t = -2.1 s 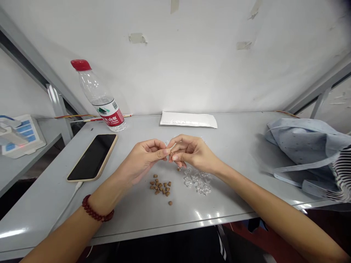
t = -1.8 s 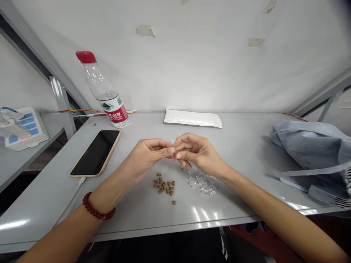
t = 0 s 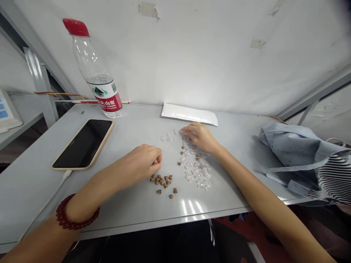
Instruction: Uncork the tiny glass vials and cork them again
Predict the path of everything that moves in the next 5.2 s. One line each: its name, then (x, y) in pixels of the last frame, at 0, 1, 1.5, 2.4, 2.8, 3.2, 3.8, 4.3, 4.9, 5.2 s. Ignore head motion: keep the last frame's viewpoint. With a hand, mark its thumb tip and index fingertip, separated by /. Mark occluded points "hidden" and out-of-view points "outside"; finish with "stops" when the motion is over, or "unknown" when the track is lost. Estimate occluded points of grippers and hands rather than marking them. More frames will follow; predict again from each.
tiny glass vial: hidden (186, 128) (177, 144) (185, 136) (188, 136) hidden hidden hidden hidden hidden
small brown cork: (160, 163) (157, 156) (172, 147) (183, 137) hidden hidden hidden hidden hidden hidden
tiny glass vial: hidden hidden hidden hidden hidden hidden (187, 130) (172, 142) (175, 139) (176, 141)
small brown cork: hidden hidden hidden hidden hidden hidden (181, 164) (168, 139) (171, 140) (171, 141)
left hand: (158, 163)/(157, 169) (155, 156)/(155, 161) (174, 148)/(171, 148) (172, 178)/(170, 177) (179, 190)/(176, 193) (181, 183)/(178, 187) (182, 163)/(177, 168) (172, 136)/(172, 140) (173, 137)/(173, 140) (174, 141)/(171, 144)
right hand: (187, 132)/(181, 132) (192, 132)/(183, 127) (178, 142)/(176, 144) (185, 134)/(185, 140) (188, 136)/(185, 137) (187, 129)/(183, 128) (191, 129)/(184, 129) (177, 144)/(175, 139) (177, 141)/(177, 137) (176, 144)/(172, 143)

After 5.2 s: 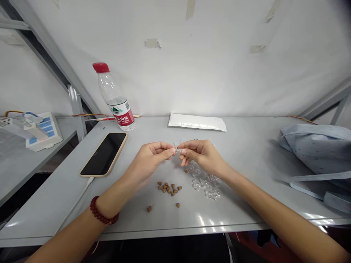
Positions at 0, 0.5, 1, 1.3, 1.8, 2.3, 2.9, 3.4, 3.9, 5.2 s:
tiny glass vial: (179, 150) (182, 158) (186, 148) (191, 145) hidden hidden hidden hidden hidden hidden
small brown cork: (175, 150) (180, 160) (184, 149) (190, 148) hidden hidden hidden hidden hidden hidden
tiny glass vial: hidden hidden hidden hidden hidden (185, 143) (178, 156) (178, 169) (188, 149) hidden
small brown cork: (178, 205) (178, 205) (178, 205) (180, 196) (184, 181) (177, 159) (176, 159) (174, 172) (185, 149) hidden
small brown cork: (149, 208) (149, 208) (149, 208) (149, 208) (149, 208) (149, 208) (149, 208) (149, 208) (155, 203) (167, 185)
left hand: (177, 149)/(175, 152) (185, 159)/(180, 161) (179, 186)/(181, 183) (178, 207)/(180, 215) (184, 183)/(182, 188) (178, 160)/(175, 163) (179, 160)/(174, 160) (179, 174)/(166, 172) (145, 199)/(142, 207) (163, 184)/(160, 192)
right hand: (179, 152)/(176, 151) (181, 157)/(181, 164) (186, 149)/(184, 150) (191, 144)/(189, 148) (191, 146)/(181, 142) (190, 145)/(181, 144) (180, 158)/(175, 157) (180, 167)/(177, 169) (187, 148)/(189, 151) (185, 150)/(180, 150)

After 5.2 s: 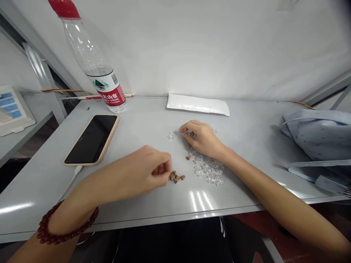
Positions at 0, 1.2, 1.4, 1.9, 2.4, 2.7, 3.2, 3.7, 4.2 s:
tiny glass vial: (180, 132) (185, 144) (184, 141) (186, 142) (188, 148) (192, 137) hidden hidden hidden
small brown cork: (169, 172) (180, 144) (180, 142) (183, 143) (187, 152) hidden hidden hidden hidden
tiny glass vial: (171, 136) (171, 136) (171, 136) (171, 136) (171, 136) (171, 136) (171, 136) (172, 140) (177, 139)
small brown cork: hidden hidden hidden hidden hidden (159, 171) (160, 169) (165, 147) (154, 189)
left hand: (165, 172)/(161, 180) (181, 144)/(180, 146) (183, 143)/(182, 145) (185, 144)/(186, 144) (189, 151)/(181, 156) (169, 144)/(165, 150) (157, 172)/(162, 170) (165, 148)/(164, 154) (158, 179)/(160, 171)
right hand: (188, 135)/(181, 135) (183, 148)/(185, 140) (183, 146)/(184, 136) (182, 138)/(183, 157) (187, 137)/(196, 158) (187, 136)/(201, 147) (181, 131)/(183, 131) (179, 143)/(174, 144) (182, 141)/(178, 140)

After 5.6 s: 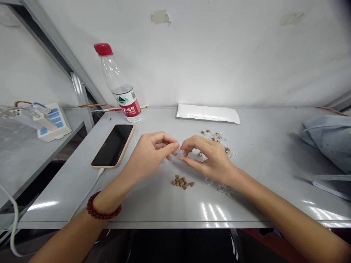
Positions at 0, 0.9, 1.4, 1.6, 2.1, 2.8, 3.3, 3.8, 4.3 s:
tiny glass vial: (182, 153) (184, 147) (183, 150) (191, 140) (193, 148) (193, 148) hidden hidden hidden
small brown cork: (178, 147) (180, 145) (181, 149) (190, 136) (189, 150) stops
tiny glass vial: hidden hidden hidden hidden hidden (202, 160) (194, 161) (193, 163) (195, 160)
small brown cork: hidden hidden hidden hidden (181, 178) (186, 170) (190, 163) (190, 164) (191, 160)
left hand: (179, 144)/(180, 147) (184, 152)/(183, 144) (183, 154)/(185, 148) (176, 151)/(180, 144) (177, 175)/(183, 182) (189, 172)/(186, 173) (191, 164)/(188, 167) (196, 167)/(188, 166) (193, 161)/(186, 161)
right hand: (184, 156)/(184, 153) (182, 153)/(185, 151) (181, 154)/(186, 152) (191, 145)/(192, 143) (200, 146)/(199, 145) (207, 166)/(205, 166) (195, 165)/(191, 163) (194, 166)/(189, 168) (196, 161)/(188, 163)

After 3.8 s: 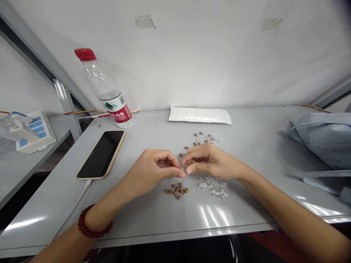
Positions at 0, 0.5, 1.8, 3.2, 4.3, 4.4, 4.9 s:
tiny glass vial: (184, 169) (185, 166) (193, 168) (197, 177) hidden hidden hidden
small brown cork: (182, 170) (182, 167) (189, 170) (192, 173) hidden hidden hidden
tiny glass vial: hidden hidden hidden (224, 169) (193, 168) (193, 168) (189, 169)
left hand: (188, 173)/(180, 172) (184, 167)/(177, 167) (184, 186)/(186, 172) (181, 167)/(184, 169) (186, 169)/(191, 164) (186, 170)/(190, 167) (190, 169)/(187, 175)
right hand: (185, 172)/(181, 174) (186, 167)/(179, 170) (195, 170)/(195, 170) (225, 174)/(230, 169) (197, 175)/(194, 173) (195, 174)/(193, 174) (191, 173)/(187, 175)

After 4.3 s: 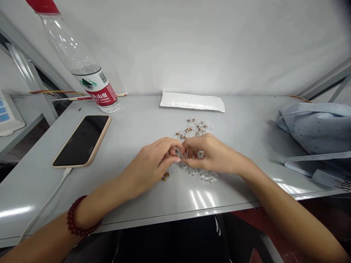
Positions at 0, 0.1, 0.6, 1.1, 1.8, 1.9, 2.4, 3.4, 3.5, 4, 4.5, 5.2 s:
tiny glass vial: hidden hidden hidden hidden hidden hidden hidden (183, 162) (183, 162) (181, 158) (180, 155) (180, 147)
small brown cork: hidden hidden hidden hidden hidden hidden (160, 162) (178, 168) (180, 166) (179, 163) (177, 157) (180, 151)
left hand: (176, 156)/(181, 151) (176, 157)/(180, 153) (179, 155)/(176, 161) (176, 146)/(172, 154) (179, 147)/(175, 155) (179, 146)/(175, 154) (157, 160)/(162, 163) (175, 167)/(176, 173) (176, 166)/(177, 171) (180, 162)/(177, 166) (179, 160)/(182, 158) (174, 161)/(176, 157)
right hand: (186, 161)/(184, 159) (185, 161)/(183, 160) (180, 159)/(176, 161) (177, 156)/(176, 157) (176, 155)/(180, 158) (176, 154)/(178, 158) (185, 151)/(185, 151) (187, 164)/(185, 164) (186, 165)/(184, 164) (181, 159)/(177, 161) (179, 158)/(173, 164) (185, 149)/(180, 150)

